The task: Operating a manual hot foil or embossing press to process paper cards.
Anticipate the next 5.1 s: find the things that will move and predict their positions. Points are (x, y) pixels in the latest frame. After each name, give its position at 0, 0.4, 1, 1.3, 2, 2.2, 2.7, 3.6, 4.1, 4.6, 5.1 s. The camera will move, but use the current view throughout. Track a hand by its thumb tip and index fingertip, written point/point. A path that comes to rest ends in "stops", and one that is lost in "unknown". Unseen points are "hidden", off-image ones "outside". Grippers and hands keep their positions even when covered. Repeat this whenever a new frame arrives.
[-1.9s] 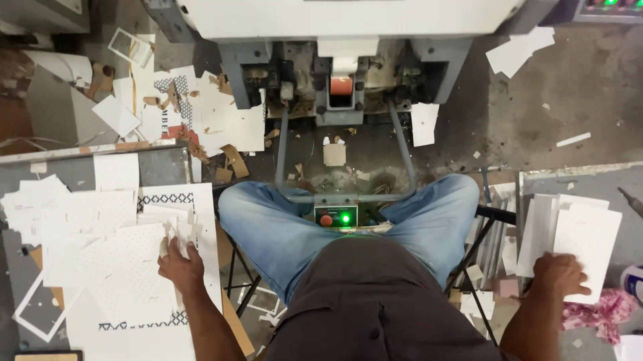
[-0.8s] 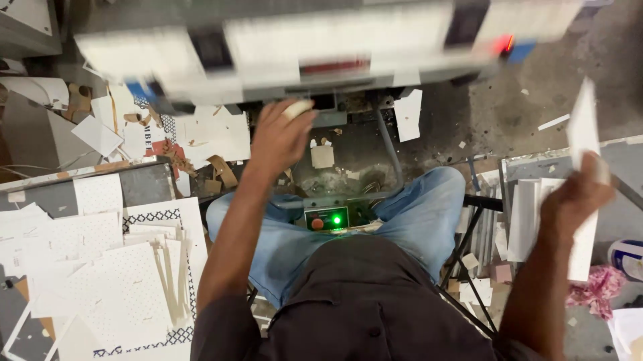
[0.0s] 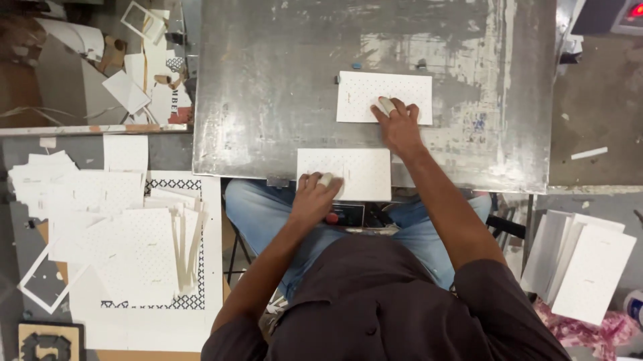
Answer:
white dotted card: (344, 174) (259, 181) (132, 249) (137, 253) (137, 253) (137, 253) (137, 253) (137, 253) (137, 253) hidden hidden
white dotted card: (384, 98) (381, 99) (382, 57) hidden hidden hidden hidden (335, 181) (206, 193) (137, 254) (137, 256)
white dotted card: (593, 274) (593, 274) (593, 274) (593, 274) (597, 271) (591, 272) (634, 233) (381, 101) (379, 101) (380, 49) hidden
left hand: (332, 197)/(338, 180) (241, 201)/(252, 184) (182, 259)/(159, 255) (178, 253)/(159, 253) (194, 218)/(180, 211) (199, 210)/(186, 201) (298, 137)/(300, 117) (316, 197)/(330, 182) (185, 222)/(192, 201) (178, 257)/(154, 257) (188, 235)/(170, 230)
right hand: (386, 122)/(374, 107) (376, 127)/(372, 103) (389, 83)/(397, 56) (530, 150)/(541, 141) (568, 279)/(562, 293) (568, 276)/(558, 292) (625, 265)/(612, 259) (388, 124)/(375, 110) (367, 126)/(376, 95) (427, 92)/(433, 70) (536, 255)/(594, 265)

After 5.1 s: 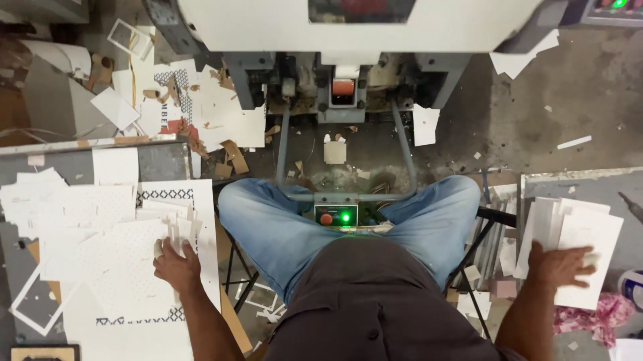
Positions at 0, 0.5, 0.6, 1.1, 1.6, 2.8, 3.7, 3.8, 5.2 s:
white dotted card: hidden hidden hidden hidden (366, 98) (112, 269) (133, 275) stops
white dotted card: (588, 259) (594, 264) (596, 264) outside (443, 97) (357, 103) hidden hidden (361, 117)
white dotted card: hidden hidden hidden (583, 258) (583, 258) (583, 258) (583, 258) (598, 261) (408, 92)
left hand: (186, 243)/(168, 239) (198, 212)/(182, 202) (198, 209)/(182, 199) (284, 145)/(285, 127) (374, 141)/(364, 108) (141, 277)/(129, 274) (185, 236)/(168, 233) (185, 232)/(168, 228) (372, 161)/(363, 125)
right hand: (535, 241)/(592, 247) (565, 265)/(560, 269) (567, 266)/(565, 267) (630, 233)/(603, 232) (440, 113)/(439, 100) (347, 113)/(356, 88) (551, 263)/(565, 272) (558, 264)/(559, 268) (423, 122)/(414, 106)

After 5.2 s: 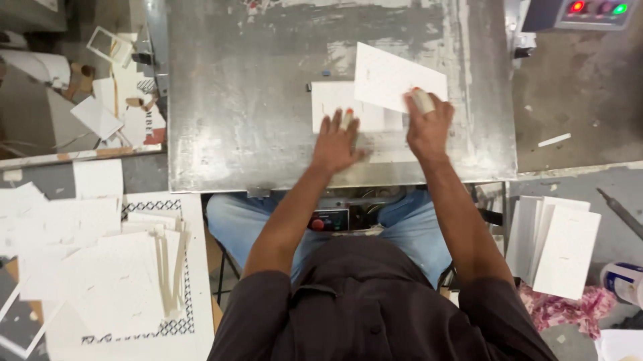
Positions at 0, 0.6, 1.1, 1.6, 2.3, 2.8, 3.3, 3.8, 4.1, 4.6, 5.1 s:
white dotted card: (354, 107) (269, 183) (105, 272) (130, 273) (126, 274) (126, 274) (126, 274) (126, 274) (126, 274) hidden hidden
white dotted card: (399, 80) (355, 97) (353, 99) hidden hidden hidden (361, 22) (348, 146) (303, 176) (135, 223) (122, 275)
white dotted card: (567, 253) (567, 253) (567, 253) (567, 253) (567, 253) (569, 240) (571, 153) (371, 103) (355, 93) (350, 94) (356, 26)
left hand: (366, 153)/(356, 119) (259, 202)/(275, 185) (138, 278)/(118, 273) (168, 269)/(143, 277) (161, 251)/(135, 258) (188, 214)/(166, 208) (329, 129)/(334, 109) (352, 189)/(351, 155) (291, 198)/(305, 180) (133, 250)/(133, 233) (170, 273)/(142, 275)
right hand: (415, 113)/(405, 96) (371, 121)/(355, 107) (348, 114)/(356, 88) (466, 98)/(480, 79) (546, 253)/(547, 258) (531, 242)/(543, 246) (566, 181)/(561, 176) (382, 127)/(368, 113) (369, 117)/(356, 104) (350, 116)/(355, 90) (461, 89)/(468, 70)

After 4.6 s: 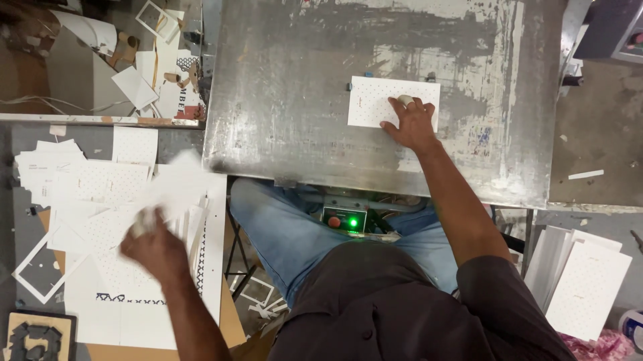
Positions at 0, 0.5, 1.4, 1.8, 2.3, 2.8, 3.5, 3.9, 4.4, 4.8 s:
white dotted card: (166, 201) (141, 248) (149, 250) (149, 250) (149, 250) (149, 250) hidden hidden hidden hidden
white dotted card: (393, 104) (415, 37) (415, 37) (415, 37) (415, 37) (368, 167) (179, 190) (135, 249) (143, 252) (143, 252)
white dotted card: (589, 293) (589, 293) (599, 289) outside (558, 114) (403, 113) (394, 104) (398, 83) hidden hidden
left hand: (155, 226)/(158, 209) (183, 253)/(156, 251) (207, 217)/(191, 207) (249, 172)/(243, 157) (404, 108)/(411, 77) (347, 190)/(360, 175) (170, 214)/(173, 202) (178, 256)/(156, 251) (189, 238)/(172, 233) (203, 218)/(191, 211)
right hand: (383, 125)/(392, 99) (503, 114)/(514, 96) (568, 290)/(566, 299) (642, 283)/(629, 281) (547, 151)/(555, 136) (403, 138)/(392, 122) (380, 129)/(388, 105) (397, 107)/(404, 85) (553, 229)/(600, 231) (561, 284)/(568, 298)

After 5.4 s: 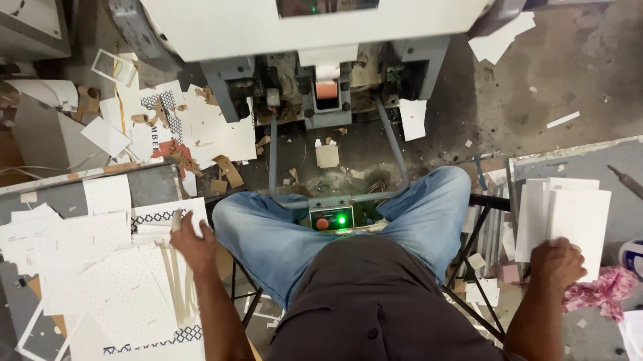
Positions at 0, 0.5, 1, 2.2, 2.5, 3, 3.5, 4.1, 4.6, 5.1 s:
white dotted card: hidden (343, 53) (334, 166) (133, 291) stops
white dotted card: (579, 234) (549, 141) (355, 113) (329, 57) (329, 57) (329, 57) (329, 57) (329, 57) (330, 165) (228, 199)
white dotted card: hidden (574, 239) (574, 239) (574, 239) (574, 239) (582, 236) (577, 234) (573, 169) (366, 116) (342, 104)
left hand: (201, 222)/(191, 210) (343, 119)/(347, 93) (328, 190)/(338, 174) (178, 283)/(154, 283) (170, 278)/(146, 281) (192, 240)/(175, 232) (203, 226)/(188, 214) (338, 131)/(337, 104) (342, 202)/(335, 171) (231, 224)/(235, 202)
right hand: (555, 241)/(552, 253) (561, 172)/(557, 165) (376, 136)/(361, 122) (373, 68)/(373, 41) (494, 128)/(503, 118) (552, 245)/(558, 251) (544, 241)/(552, 252) (574, 198)/(569, 194) (383, 137)/(368, 121) (357, 124)/(342, 111)

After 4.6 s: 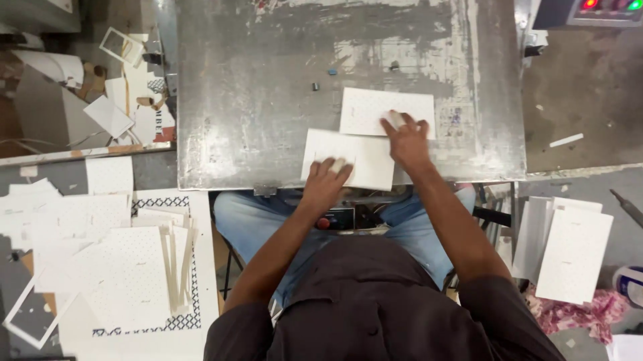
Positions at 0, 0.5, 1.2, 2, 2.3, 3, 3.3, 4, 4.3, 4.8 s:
white dotted card: (348, 159) (244, 185) (128, 271) (132, 276) (132, 276) (132, 276) (132, 276) (132, 276) hidden hidden
white dotted card: (387, 113) (362, 99) (363, 32) (363, 32) (363, 32) (363, 32) (351, 114) (265, 182) (145, 219) (127, 266)
white dotted card: (575, 256) (575, 256) (575, 256) (581, 252) (575, 253) (543, 125) (396, 97) (361, 102) (361, 103) (362, 18)
left hand: (352, 198)/(348, 166) (240, 210)/(246, 188) (171, 270)/(145, 267) (190, 230)/(173, 221) (198, 219)/(183, 208) (364, 110)/(370, 89) (371, 161)/(361, 126) (246, 204)/(257, 189) (138, 244)/(141, 234) (173, 266)/(146, 262)
right hand: (399, 137)/(386, 119) (373, 121)/(360, 106) (410, 75)/(421, 52) (548, 264)/(552, 275) (536, 259)/(548, 271) (545, 174)/(543, 157) (411, 128)/(402, 111) (365, 131)/(364, 106) (357, 118)/(366, 90) (371, 120)/(368, 108)

